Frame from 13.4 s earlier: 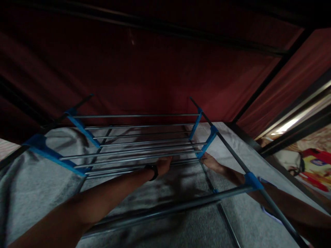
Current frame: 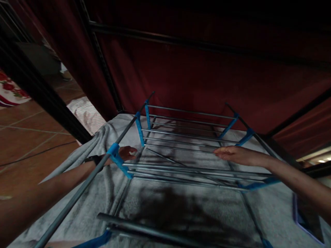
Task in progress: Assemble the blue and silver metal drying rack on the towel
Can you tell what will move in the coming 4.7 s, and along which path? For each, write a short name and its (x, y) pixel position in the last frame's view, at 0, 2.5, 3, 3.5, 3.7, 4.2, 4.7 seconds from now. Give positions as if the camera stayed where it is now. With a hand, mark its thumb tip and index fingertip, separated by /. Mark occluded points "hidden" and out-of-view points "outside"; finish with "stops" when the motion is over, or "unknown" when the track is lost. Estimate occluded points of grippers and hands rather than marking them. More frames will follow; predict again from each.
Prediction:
blue and silver metal drying rack: (186, 158) (186, 158) (189, 166) (188, 166) stops
right hand: (217, 158)/(212, 156) (164, 158)/(168, 163) (163, 165)/(166, 171) (164, 163)/(167, 167) stops

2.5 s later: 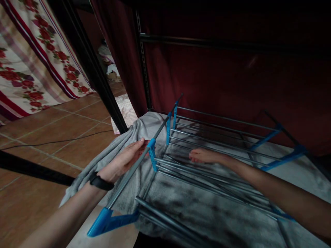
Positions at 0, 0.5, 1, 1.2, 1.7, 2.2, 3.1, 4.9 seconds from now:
blue and silver metal drying rack: (209, 165) (213, 172) (213, 172) (213, 172) (211, 171) (211, 172) (209, 167) (217, 169)
silver metal rod: hidden (227, 175) (229, 174) (228, 172) (228, 172) (229, 172) (224, 167) (222, 168)
right hand: (190, 158)/(192, 164) (192, 165)/(194, 171) (194, 163)/(195, 168) (195, 163)/(195, 167) (194, 165)/(196, 168) (193, 165)/(195, 168) (209, 170)/(207, 162) (298, 221)/(289, 213)

